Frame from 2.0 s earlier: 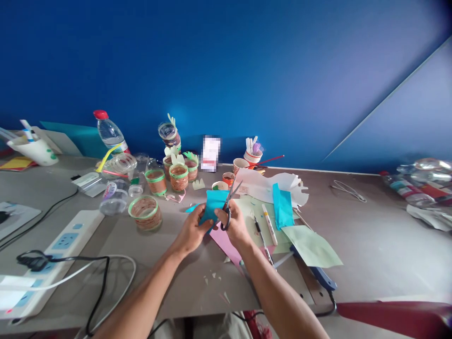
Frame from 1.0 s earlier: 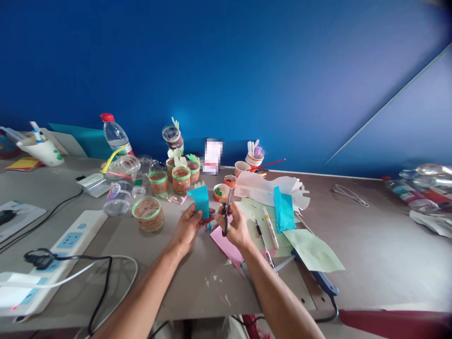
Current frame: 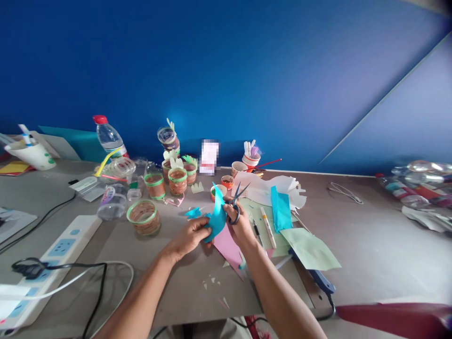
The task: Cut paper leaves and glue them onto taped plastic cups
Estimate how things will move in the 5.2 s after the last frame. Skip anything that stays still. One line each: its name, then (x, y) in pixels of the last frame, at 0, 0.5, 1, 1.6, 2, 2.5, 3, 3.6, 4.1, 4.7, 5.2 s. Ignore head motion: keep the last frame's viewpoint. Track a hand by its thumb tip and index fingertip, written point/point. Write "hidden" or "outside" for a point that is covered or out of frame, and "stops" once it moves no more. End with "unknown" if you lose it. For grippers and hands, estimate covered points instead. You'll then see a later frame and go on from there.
black-handled scissors: (234, 202) (229, 209) (235, 203) (234, 203) (236, 203) (219, 222) (218, 230) (215, 229) stops
teal paper piece: (216, 217) (212, 216) (207, 222) (212, 223) (213, 213) (191, 195) (206, 206) (205, 204) (204, 203) (203, 203) (198, 210)
left hand: (215, 229)/(216, 236) (212, 219)/(217, 219) (210, 217)/(210, 216) (214, 225)/(216, 217) (208, 217)/(207, 214) (179, 202)/(181, 201) (193, 206)/(192, 205) (192, 207)/(190, 204) stops
right hand: (225, 206)/(223, 201) (216, 215)/(223, 200) (224, 207)/(227, 199) (222, 211)/(225, 204) (226, 209)/(229, 202) (214, 232)/(212, 223) (210, 239)/(209, 232) (206, 238)/(210, 234) stops

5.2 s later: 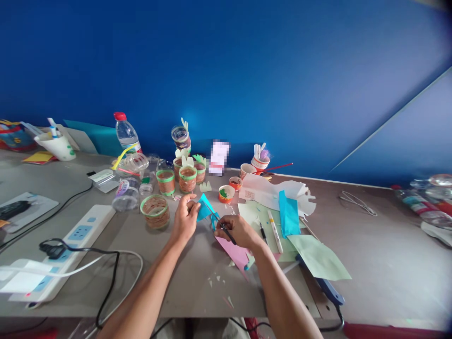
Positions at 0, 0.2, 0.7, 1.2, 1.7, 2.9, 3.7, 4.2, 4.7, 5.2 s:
black-handled scissors: (222, 225) (221, 224) (221, 224) (221, 224) (221, 224) (238, 204) (247, 200) (232, 208) (223, 221) (218, 225)
teal paper piece: (206, 207) (206, 209) (207, 210) (210, 212) (210, 211) (215, 195) (214, 192) (214, 205) (200, 203) (197, 201)
left hand: (200, 202)/(196, 198) (202, 204)/(199, 198) (203, 204)/(199, 198) (205, 207)/(202, 199) (205, 207)/(202, 198) (215, 222)/(219, 211) (213, 202)/(213, 197) (211, 209)/(202, 197) (208, 207)/(206, 208) (205, 203)/(200, 204)
right hand: (214, 233)/(218, 232) (214, 231)/(218, 231) (214, 233)/(217, 232) (214, 232)/(218, 232) (215, 232)/(219, 234) (232, 205)/(229, 200) (239, 201)/(234, 202) (222, 213)/(223, 205) (216, 223)/(216, 215) (211, 229)/(212, 221)

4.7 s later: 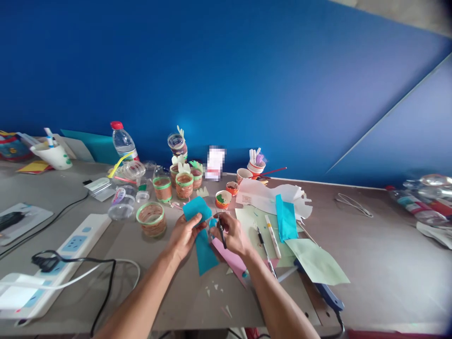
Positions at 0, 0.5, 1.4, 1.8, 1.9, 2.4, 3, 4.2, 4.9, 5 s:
black-handled scissors: (220, 228) (215, 231) (216, 230) (215, 228) (215, 227) (217, 227) (216, 227) (231, 213) stops
teal paper piece: (197, 210) (194, 207) (196, 209) (195, 209) (195, 210) (200, 214) (198, 214) (209, 221) (212, 228) (206, 220)
left hand: (205, 213)/(203, 214) (201, 210)/(197, 211) (203, 212)/(199, 214) (203, 212)/(198, 215) (204, 213)/(199, 216) (206, 218)/(204, 221) (205, 219)/(202, 220) (210, 220)/(210, 220) (212, 225)/(214, 223) (207, 218)/(207, 217)
right hand: (213, 230)/(214, 221) (209, 236)/(210, 228) (207, 233)/(212, 232) (208, 233)/(213, 234) (208, 233)/(212, 233) (209, 233)/(213, 234) (207, 233)/(213, 234) (221, 221)/(222, 212) stops

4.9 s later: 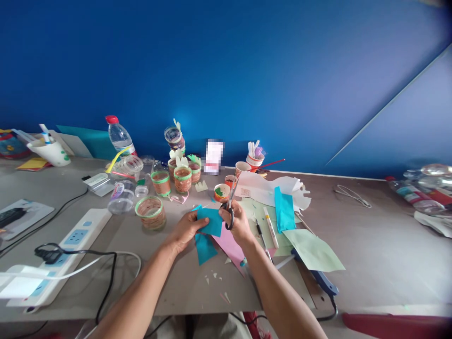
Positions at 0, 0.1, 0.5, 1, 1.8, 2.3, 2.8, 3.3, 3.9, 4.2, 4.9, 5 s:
black-handled scissors: (230, 204) (229, 204) (214, 222) (211, 226) (212, 223) (212, 223) (213, 221) (214, 220) (215, 217) (213, 221) (231, 204) (230, 204)
teal paper piece: (210, 220) (204, 213) (190, 203) (190, 203) (193, 203) (191, 203) (196, 207) (197, 207) (192, 201) (189, 198) (210, 212) (209, 213)
left hand: (210, 217)/(212, 216) (205, 211)/(205, 210) (191, 200)/(192, 201) (190, 200)/(190, 202) (193, 201)/(193, 205) (192, 201)/(191, 205) (198, 205)/(198, 207) (198, 206)/(198, 207) (193, 201)/(188, 205) (193, 202)/(190, 202) (206, 210)/(206, 213) (205, 211)/(204, 214)
right hand: (220, 211)/(222, 203) (219, 211)/(220, 205) (205, 226)/(207, 219) (203, 230)/(205, 222) (203, 227)/(208, 226) (203, 226)/(208, 227) (206, 224)/(210, 223) (205, 223)/(212, 226) (206, 224)/(209, 221) (204, 225)/(206, 223) (220, 211)/(223, 204) (219, 212)/(222, 205)

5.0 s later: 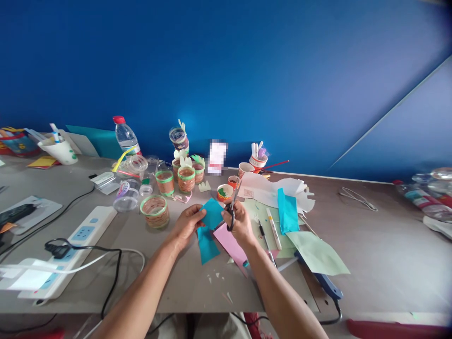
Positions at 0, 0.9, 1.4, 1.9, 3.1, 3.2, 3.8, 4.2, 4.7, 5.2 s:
black-handled scissors: (233, 204) (218, 220) stops
teal paper piece: (213, 213) (198, 200) (199, 201) (199, 201) (198, 201) (199, 201) (202, 204) (201, 204) (195, 201) (193, 198)
left hand: (209, 211)/(207, 214) (201, 204)/(197, 205) (201, 204)/(198, 205) (202, 205)/(198, 206) (202, 205)/(197, 208) (203, 205)/(198, 208) (205, 208)/(201, 208) (204, 207)/(202, 206) (190, 198)/(186, 203) (200, 203)/(197, 208)
right hand: (223, 211)/(225, 204) (210, 223)/(211, 218) (210, 224)/(211, 219) (208, 225)/(211, 221) (208, 223)/(212, 223) (208, 223)/(212, 223) (210, 221)/(214, 223) (210, 220)/(216, 224) stops

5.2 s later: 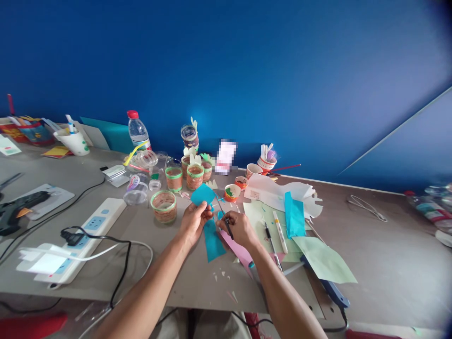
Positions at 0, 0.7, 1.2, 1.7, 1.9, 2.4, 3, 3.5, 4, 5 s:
black-handled scissors: (225, 218) (227, 219) (226, 218) (226, 218) (226, 218) (224, 220) (220, 225) (219, 226) (220, 225) (222, 223)
teal paper piece: (203, 196) (205, 198) (207, 199) (207, 200) (207, 200) (207, 198) (206, 200) (207, 200) (207, 197) (216, 198)
left hand: (210, 201)/(206, 205) (211, 202)/(205, 208) (212, 204)/(207, 209) (213, 205)/(207, 211) (213, 205)/(207, 210) (206, 199)/(201, 205) (199, 196)/(195, 203) (199, 195)/(196, 202) (202, 197)/(197, 203) (212, 203)/(206, 209)
right hand: (217, 222)/(223, 225) (217, 223)/(223, 225) (218, 223)/(222, 225) (217, 223)/(222, 225) (217, 223)/(222, 225) (216, 225)/(222, 228) (215, 233)/(221, 234) (215, 235)/(221, 236) (215, 232)/(222, 234) (214, 228)/(220, 229)

